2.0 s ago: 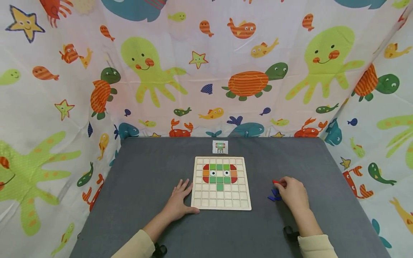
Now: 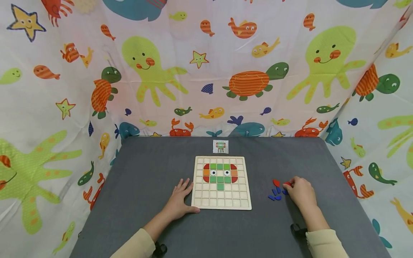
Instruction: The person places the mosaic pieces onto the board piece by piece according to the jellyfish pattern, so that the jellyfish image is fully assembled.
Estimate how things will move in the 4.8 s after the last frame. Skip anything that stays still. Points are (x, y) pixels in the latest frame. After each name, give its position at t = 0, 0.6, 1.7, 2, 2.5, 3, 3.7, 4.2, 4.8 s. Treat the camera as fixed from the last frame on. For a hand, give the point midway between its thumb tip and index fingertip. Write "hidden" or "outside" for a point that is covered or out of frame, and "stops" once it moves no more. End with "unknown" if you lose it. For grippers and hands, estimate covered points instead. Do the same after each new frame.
red quarter-circle tile: (288, 184) (266, 183) (255, 187) (256, 187) (254, 185) (240, 182) (228, 185) stops
right hand: (288, 185) (270, 179) (255, 186) (256, 187) (253, 185) (240, 182) (228, 186) (227, 187) (242, 182)

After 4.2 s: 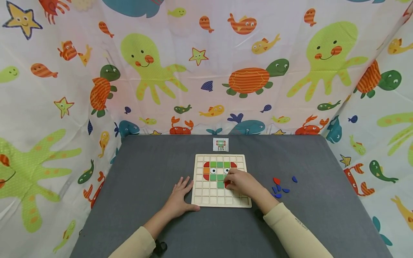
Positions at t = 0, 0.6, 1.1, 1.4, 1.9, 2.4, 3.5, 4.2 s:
red quarter-circle tile: (276, 181) (276, 181) (276, 180) (276, 180) (276, 179) (275, 177) (256, 175) (238, 174)
right hand: (227, 185) (242, 180) (269, 178) (274, 179) (274, 180) (275, 180) (256, 176) (238, 176)

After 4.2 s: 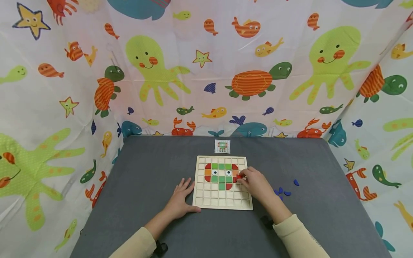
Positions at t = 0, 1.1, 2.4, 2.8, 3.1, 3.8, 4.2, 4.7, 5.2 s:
red quarter-circle tile: (239, 176) (215, 184) stops
right hand: (239, 178) (216, 186) (238, 182) (263, 178) (279, 178) (295, 182) (295, 181) (294, 182) (291, 182)

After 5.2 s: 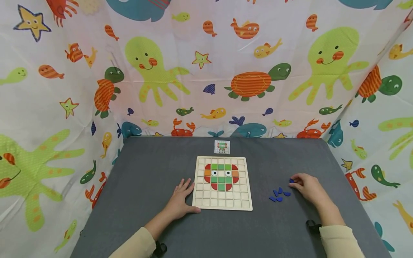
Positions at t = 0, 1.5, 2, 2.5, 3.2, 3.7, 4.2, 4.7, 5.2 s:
blue half-circle tile: (292, 181) (241, 183) (232, 191) (230, 193) stops
right hand: (290, 182) (239, 184) (231, 192) (228, 194) (229, 194) (229, 194) (229, 193) (231, 187) (230, 188)

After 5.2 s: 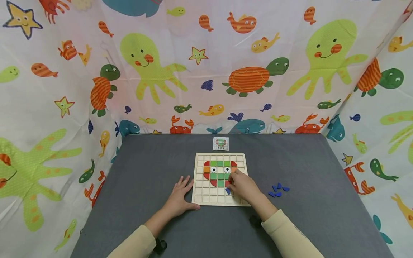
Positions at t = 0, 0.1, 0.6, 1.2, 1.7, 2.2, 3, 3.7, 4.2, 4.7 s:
right hand: (229, 185) (230, 185) (229, 182) (228, 180) (228, 183) (231, 176) (214, 183) (214, 184) (214, 184) (213, 180)

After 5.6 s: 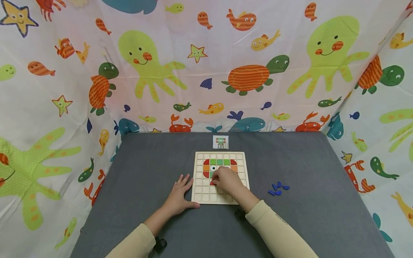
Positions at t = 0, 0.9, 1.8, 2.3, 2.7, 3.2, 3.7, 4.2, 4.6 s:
blue half-circle tile: (286, 187) (286, 187) (286, 188) (286, 187) (287, 187) (284, 184) (259, 183) (233, 193) (230, 196)
right hand: (214, 180) (247, 174) (286, 190) (285, 188) (286, 187) (283, 185) (257, 183) (233, 194) (230, 196)

